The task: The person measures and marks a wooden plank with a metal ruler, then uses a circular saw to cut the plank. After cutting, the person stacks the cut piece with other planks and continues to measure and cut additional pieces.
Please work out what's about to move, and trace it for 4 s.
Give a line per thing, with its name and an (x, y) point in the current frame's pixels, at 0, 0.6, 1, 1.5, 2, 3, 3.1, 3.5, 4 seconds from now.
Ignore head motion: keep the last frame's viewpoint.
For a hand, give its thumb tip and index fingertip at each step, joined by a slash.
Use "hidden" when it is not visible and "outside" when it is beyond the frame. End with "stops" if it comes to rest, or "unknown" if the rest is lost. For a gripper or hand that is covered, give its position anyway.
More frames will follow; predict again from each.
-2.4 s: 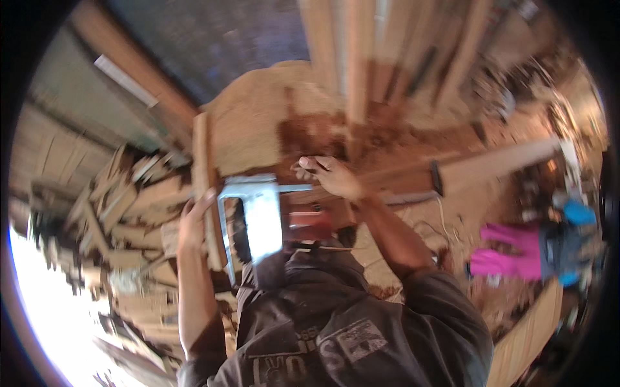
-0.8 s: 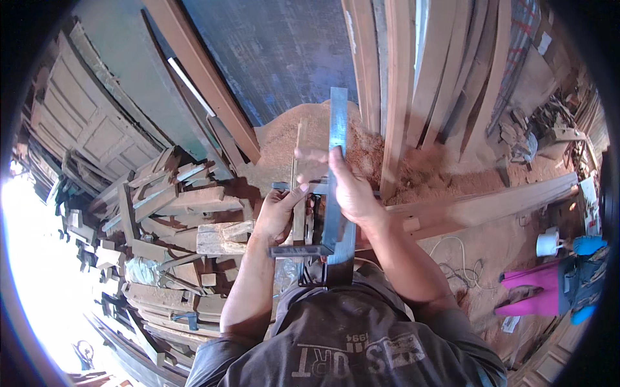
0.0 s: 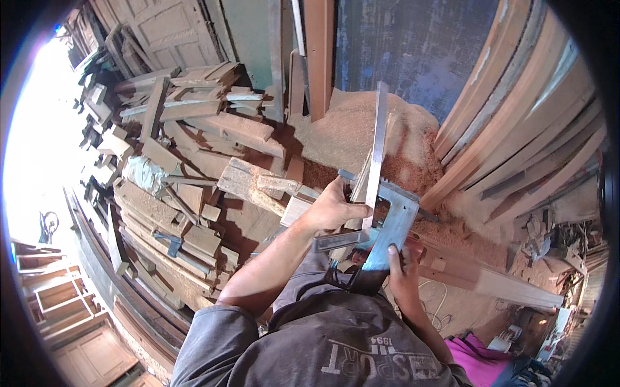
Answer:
red and silver circular saw with wooden guide fence: (380, 232) (374, 230) (367, 219) (370, 223) (376, 228) (381, 230) (377, 231) (358, 226) (347, 218)
L-shaped metal ruler (try square): (371, 189) (317, 207) (213, 232) (162, 213) hidden hidden hidden hidden hidden
left hand: (374, 210)/(365, 187) (324, 257)/(328, 247) (248, 240)/(244, 239) (195, 196)/(192, 193) (354, 202)/(345, 179) (361, 199)/(354, 186) (358, 201)/(349, 187) (323, 229)/(327, 232) (299, 194)/(309, 210)
right hand: (393, 247)/(395, 238) (391, 222)/(397, 220) (385, 220)/(394, 216) (395, 228)/(406, 219) (410, 243)/(403, 238) (411, 247)/(402, 243) (409, 246)/(400, 244) (378, 231)/(373, 232) (380, 255)/(370, 255)

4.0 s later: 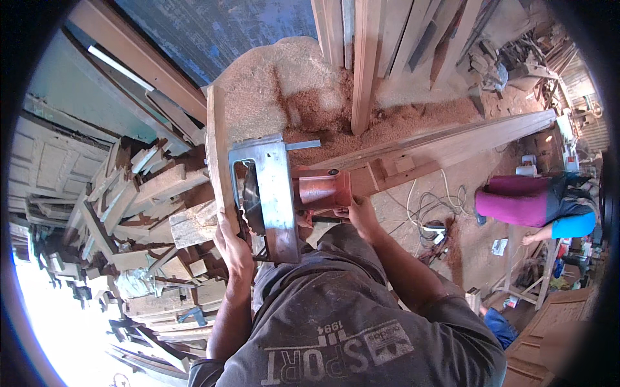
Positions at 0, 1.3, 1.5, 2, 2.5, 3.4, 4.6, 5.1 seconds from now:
red and silver circular saw with wooden guide fence: (281, 193) (369, 122) (338, 148) (324, 182) (326, 178) (320, 167) stops
left hand: (217, 214)/(240, 217) (212, 102)/(259, 100) (218, 138)/(242, 124) (224, 231)/(231, 221) (303, 177)/(294, 164) (415, 192)/(419, 169) (376, 245)/(410, 209) (384, 232)/(406, 210)
right hand: (343, 196)/(335, 202) (466, 151)/(411, 115) (408, 202)/(394, 155) (338, 197)/(327, 176) (328, 199)/(331, 173) (475, 192)/(438, 200) (424, 241)/(414, 215) (416, 235)/(412, 208)

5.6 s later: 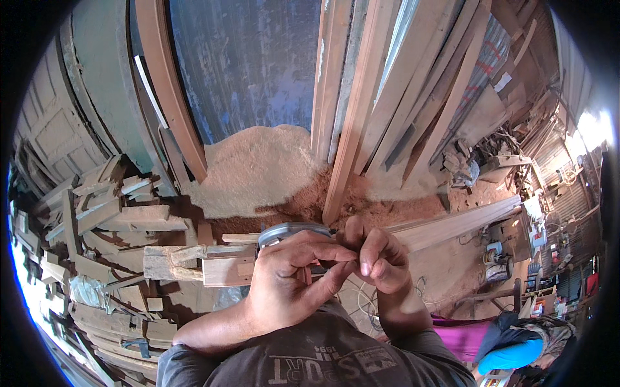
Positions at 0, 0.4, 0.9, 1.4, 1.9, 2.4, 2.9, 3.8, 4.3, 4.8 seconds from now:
left hand: (345, 271)/(347, 257) (339, 272)/(341, 255) (331, 272)/(335, 256) (332, 282)/(336, 266) (334, 285)/(333, 271) (343, 283)/(347, 270) (329, 280)/(334, 263) (317, 290)/(329, 261) (319, 285)/(323, 263) (334, 288)/(325, 276)
right hand: (379, 270)/(366, 271) (353, 284)/(355, 267) (340, 281)/(346, 263) (342, 289)/(348, 273) (360, 290)/(365, 273) (363, 292)/(366, 282) (345, 294)/(352, 275) (337, 289)/(344, 271) (337, 283)/(342, 268) (373, 288)/(372, 279)

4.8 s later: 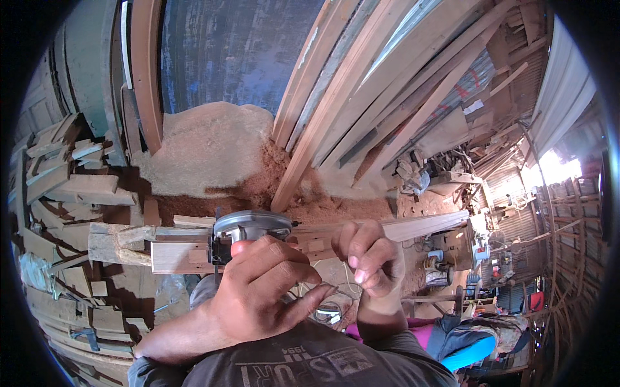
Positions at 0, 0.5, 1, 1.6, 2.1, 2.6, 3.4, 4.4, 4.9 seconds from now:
red and silver circular saw with wooden guide fence: (250, 232) (250, 232) (250, 232) (250, 232) (250, 238) (332, 229) (341, 232) (256, 247) (255, 247)
left hand: (320, 289)/(315, 276) (346, 293)/(341, 277) (333, 282)/(338, 277) (239, 290)/(235, 298) (212, 271)/(201, 234) (207, 250)/(207, 233) (217, 261)/(211, 222) (225, 270)/(226, 269) (223, 271)/(222, 267)
right hand: (367, 289)/(360, 279) (347, 303)/(345, 288) (353, 303)/(341, 295) (310, 263)/(309, 251) (262, 254)/(264, 237) (353, 237)/(355, 231) (357, 251)/(361, 236) (251, 273)/(263, 261) (253, 264)/(262, 256)

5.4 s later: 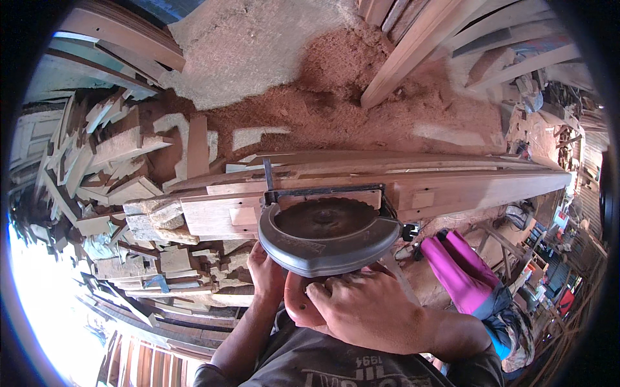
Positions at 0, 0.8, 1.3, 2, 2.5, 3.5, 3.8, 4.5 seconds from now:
right hand: (316, 313)/(331, 296) (304, 316)/(330, 301) (309, 312)/(326, 295) (310, 313)/(326, 293) (310, 314)/(328, 294) (318, 312)/(328, 288) (316, 312)/(330, 288) (320, 316)/(335, 293)

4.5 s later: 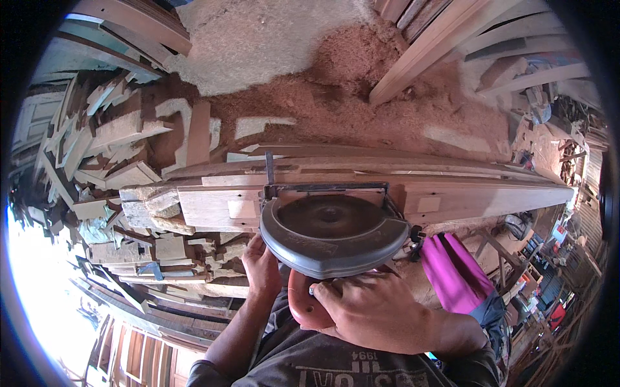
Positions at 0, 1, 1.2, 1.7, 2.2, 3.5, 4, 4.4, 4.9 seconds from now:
red and silver circular saw with wooden guide fence: (330, 235) (332, 231) (333, 229) (320, 227) (305, 227) (271, 229) (262, 228) stops
left hand: (276, 239)/(275, 230) (277, 232)/(279, 227) (279, 231)/(281, 229) (271, 228)/(276, 229) (257, 231)/(262, 229) (232, 232)/(238, 232) (230, 236)/(234, 233) (225, 230)/(231, 228) (222, 229)/(227, 225)
right hand: (317, 319)/(335, 297) (315, 319)/(333, 292) (315, 320)/(332, 290) (296, 323)/(321, 296) (287, 321)/(304, 292) (244, 314)/(259, 286) (234, 311)/(253, 288) (231, 314)/(252, 288) (227, 315)/(250, 290)

